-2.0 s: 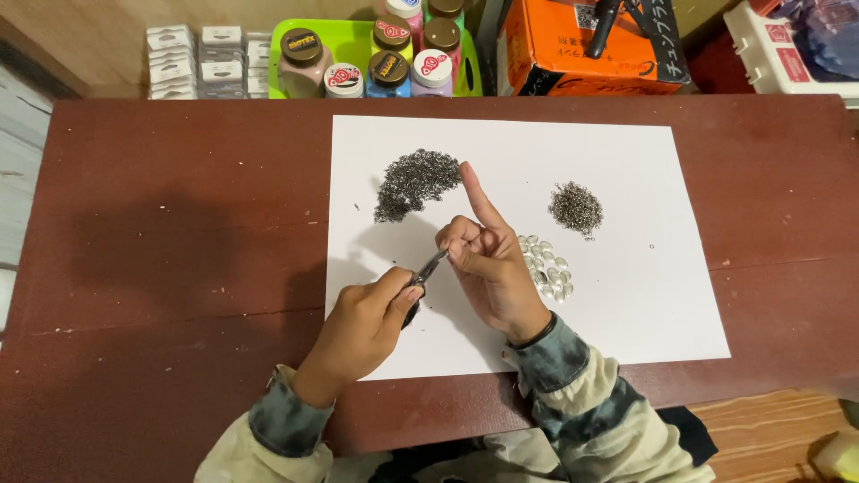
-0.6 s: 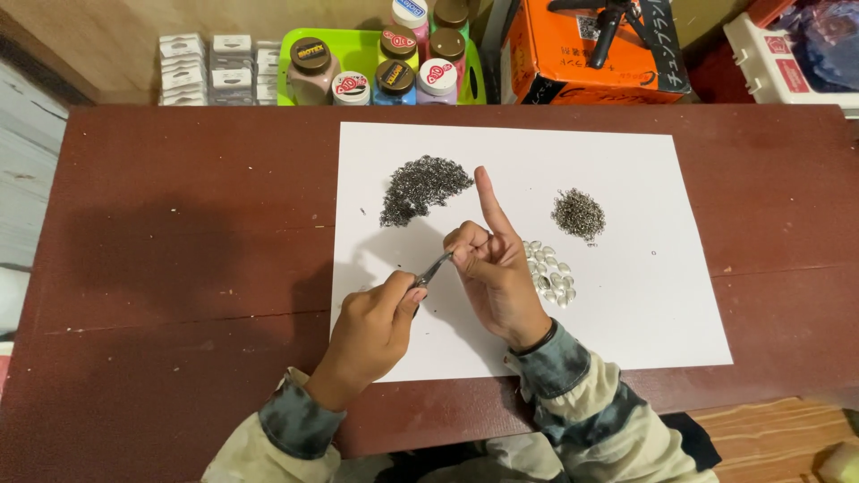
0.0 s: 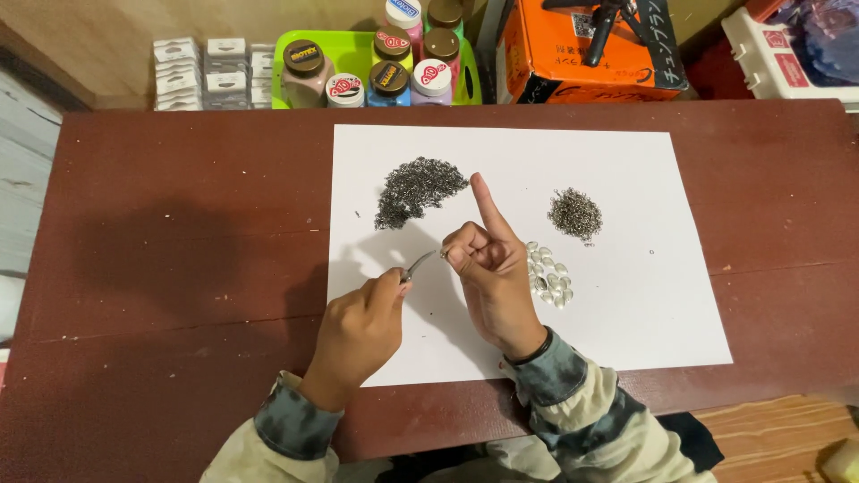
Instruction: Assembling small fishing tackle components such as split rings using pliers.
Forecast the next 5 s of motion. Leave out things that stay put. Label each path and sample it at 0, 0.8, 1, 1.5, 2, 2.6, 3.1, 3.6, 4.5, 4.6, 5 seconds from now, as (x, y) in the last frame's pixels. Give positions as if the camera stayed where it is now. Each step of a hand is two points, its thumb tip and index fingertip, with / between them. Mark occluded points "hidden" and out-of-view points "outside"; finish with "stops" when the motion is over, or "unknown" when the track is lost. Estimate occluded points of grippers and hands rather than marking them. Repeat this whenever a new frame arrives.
black-handled split ring pliers: (407, 276) (418, 289) (419, 289) (415, 290) (409, 282) (349, 251) (322, 226) (320, 222) (328, 223) (328, 223) (355, 252)
small dark fishing swivel: (444, 254) (449, 261) (448, 263) (445, 262) (440, 257) (438, 253) hidden hidden hidden hidden (416, 253)
left hand: (403, 283)/(399, 276) (415, 295)/(417, 296) (415, 296)/(419, 302) (413, 299)/(413, 305) (405, 293)/(405, 295) (345, 262)/(349, 260) (323, 236)/(323, 235) (325, 233)/(322, 230) (335, 237)/(329, 228) (336, 238)/(330, 229) (357, 260)/(366, 269)
right hand: (448, 253)/(480, 183) (448, 254)/(482, 178) (446, 254)/(480, 177) (444, 257)/(482, 176) (441, 256)/(478, 182) (437, 252)/(434, 236) (404, 261)/(403, 265) (371, 297)/(363, 290) (373, 292)/(370, 289) (369, 290)/(369, 286) (418, 246)/(418, 252)

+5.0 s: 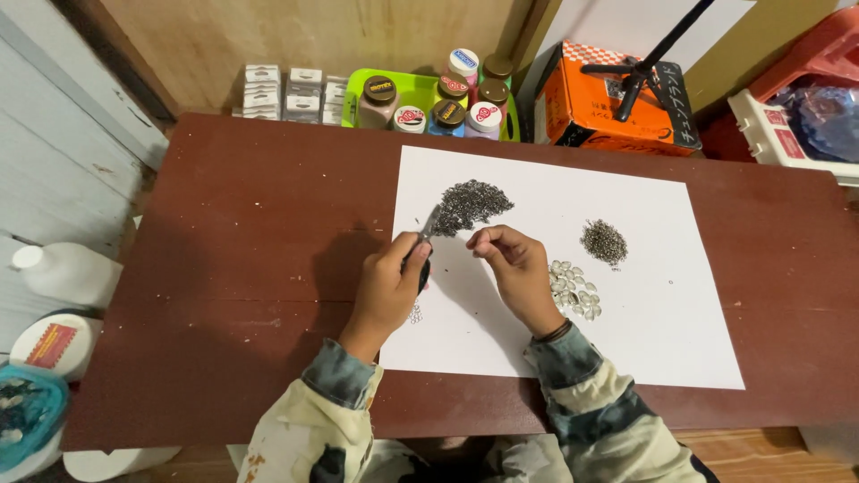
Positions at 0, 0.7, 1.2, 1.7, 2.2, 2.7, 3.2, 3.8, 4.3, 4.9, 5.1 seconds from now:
black-handled split ring pliers: (423, 240) (462, 270) stops
small dark fishing swivel: (471, 248) (489, 248) stops
left hand: (424, 247)/(429, 256) (461, 277)/(464, 275) (460, 276)/(464, 277) (461, 275)/(462, 273) (462, 277)/(462, 279) (463, 279)/(463, 284) (464, 279)/(466, 288) stops
right hand: (474, 242)/(473, 247) (493, 241)/(493, 248) (492, 245)/(492, 253) (492, 244)/(491, 251) (490, 249)/(491, 250) (484, 253)/(485, 250) (489, 248)/(489, 243) (482, 253)/(484, 247) (482, 254)/(483, 247) (488, 247)/(490, 241) (488, 248)/(495, 239)

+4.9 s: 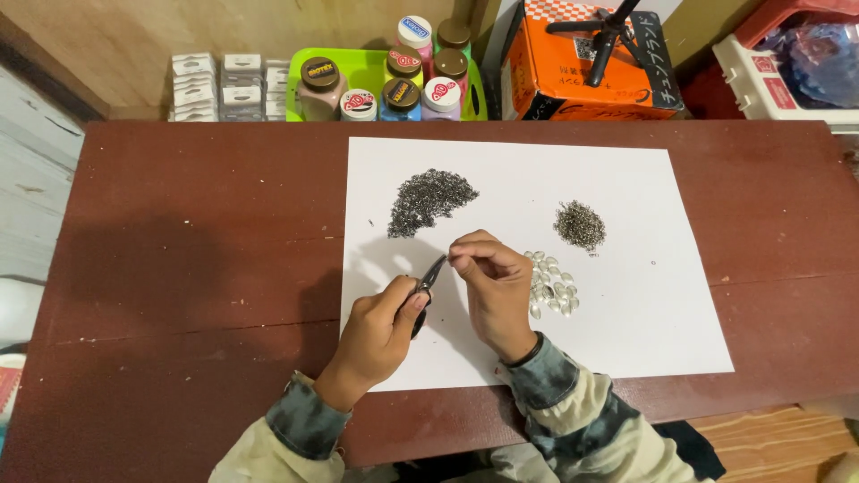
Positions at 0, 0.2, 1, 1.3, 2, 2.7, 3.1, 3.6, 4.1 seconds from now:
black-handled split ring pliers: (423, 287) (422, 287) (423, 291) (422, 299) (419, 287) (421, 291) (418, 291) (410, 286) (470, 275)
small dark fishing swivel: (450, 258) (450, 256) (451, 256) (452, 260) (452, 264) (451, 264) (448, 260) (450, 260) (560, 238)
left hand: (420, 292)/(424, 310) (419, 290)/(424, 308) (421, 296)/(428, 314) (424, 303)/(428, 329) (413, 294)/(415, 288) (417, 296)/(417, 306) (414, 295)/(417, 307) (410, 292)/(410, 299) (491, 293)/(486, 284)
right hand: (449, 254)/(450, 247) (449, 255)/(455, 244) (451, 257)/(470, 217) (451, 261)/(472, 209) (450, 257)/(470, 193) (452, 260)/(477, 189) (449, 261)/(480, 188) (452, 256)/(486, 185) (558, 245)/(593, 188)

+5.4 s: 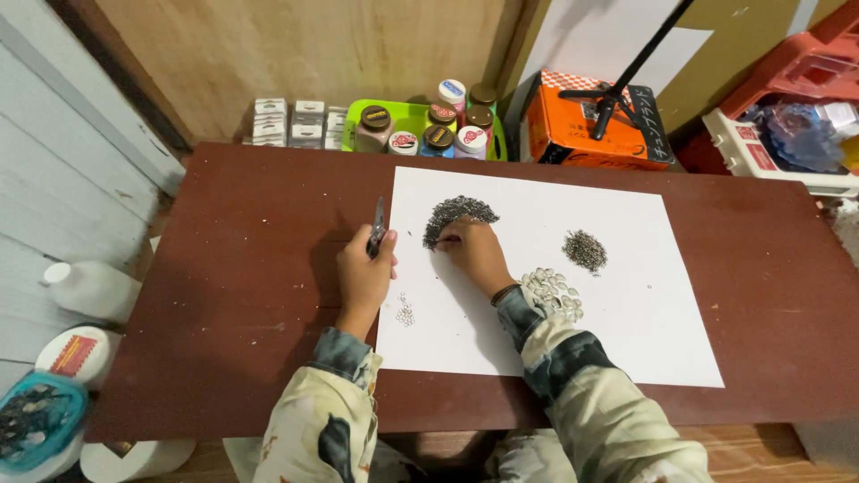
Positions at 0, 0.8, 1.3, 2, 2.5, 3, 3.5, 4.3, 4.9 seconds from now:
black-handled split ring pliers: (376, 235) (373, 232) (371, 231) (370, 232) (367, 231) (368, 231) (368, 230) (388, 237) (464, 289)
small dark fishing swivel: (438, 244) hidden hidden hidden hidden hidden hidden hidden (487, 262)
left hand: (391, 235)/(391, 246) (388, 230)/(385, 249) (386, 227)/(384, 253) (385, 228)/(384, 252) (381, 227)/(382, 249) (381, 229)/(380, 250) (380, 228)/(381, 250) (396, 237)/(400, 252) (464, 298)/(476, 289)
right hand: (440, 248)/(439, 241) (419, 281)/(413, 280) (404, 297)/(400, 294) (409, 293)/(409, 293) (406, 295)/(409, 304) (436, 302)/(433, 300) (431, 305)/(425, 305) (435, 299)/(433, 296) (489, 257)/(486, 260)

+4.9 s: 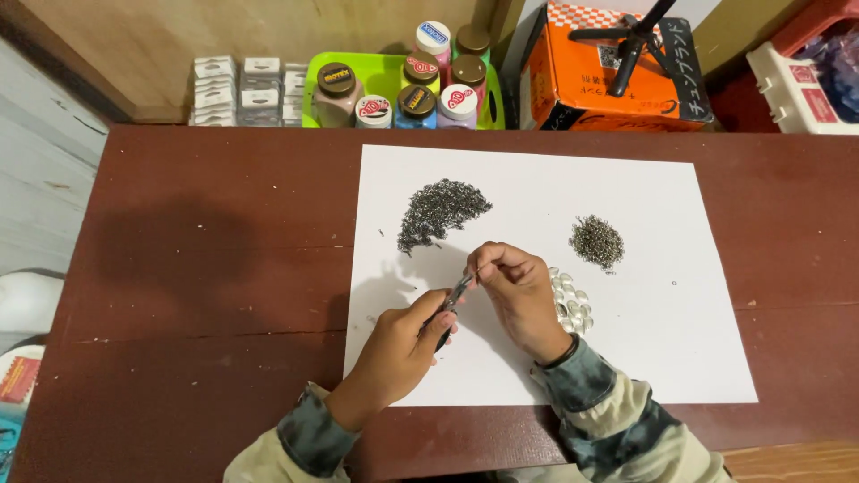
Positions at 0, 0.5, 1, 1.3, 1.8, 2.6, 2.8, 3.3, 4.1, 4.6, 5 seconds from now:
left hand: (448, 318)/(463, 302) (451, 318)/(467, 306) (450, 316)/(459, 327) (451, 318)/(461, 327) (447, 316)/(454, 327) (444, 323)/(445, 312) (443, 323)/(447, 317) (446, 323)/(450, 329) (442, 318)/(448, 325) (444, 323)/(448, 336) (444, 325)/(445, 340)
right hand: (477, 266)/(473, 272) (480, 272)/(479, 276) (475, 279)/(477, 279) (473, 281)/(479, 277) (471, 281)/(475, 274) (471, 284)/(471, 275) (469, 288)/(469, 276) (470, 289)/(475, 278) (476, 286)/(488, 258) (476, 286)/(485, 260) (471, 285)/(477, 229)

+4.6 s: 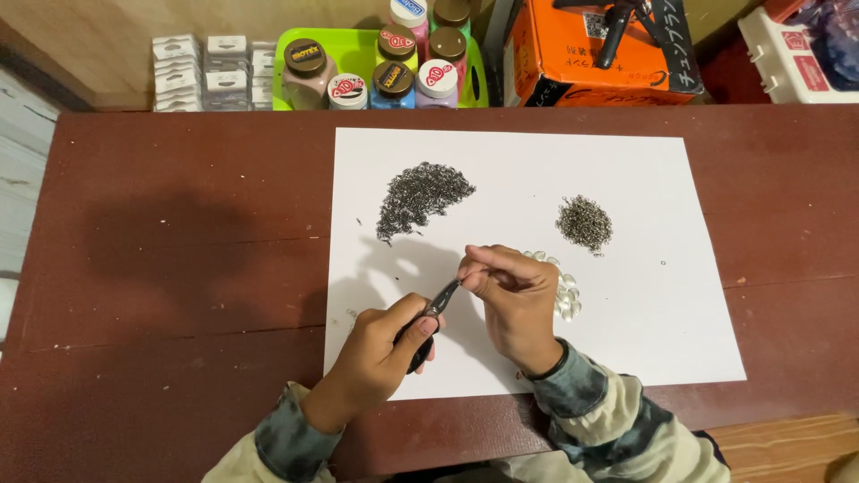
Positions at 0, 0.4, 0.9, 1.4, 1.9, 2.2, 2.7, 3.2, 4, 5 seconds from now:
black-handled split ring pliers: (431, 310) (428, 312) (424, 301) (426, 299) (425, 299) (423, 302) (419, 304) (419, 306) (420, 307) (365, 275)
left hand: (431, 321)/(436, 333) (431, 322)/(433, 337) (421, 309)/(416, 295) (422, 313)/(420, 307) (424, 315)/(422, 309) (423, 317)/(420, 318) (419, 316)/(413, 326) (420, 318)/(410, 329) (420, 321)/(419, 312) (365, 284)/(371, 286)
right hand: (463, 281)/(473, 253) (458, 280)/(464, 220) (459, 276)/(465, 211) (460, 270)/(470, 202) (461, 269)/(475, 198) (458, 270)/(476, 197) (459, 270)/(482, 191) (455, 272)/(482, 192) (455, 281)/(475, 197) (448, 276)/(440, 263)

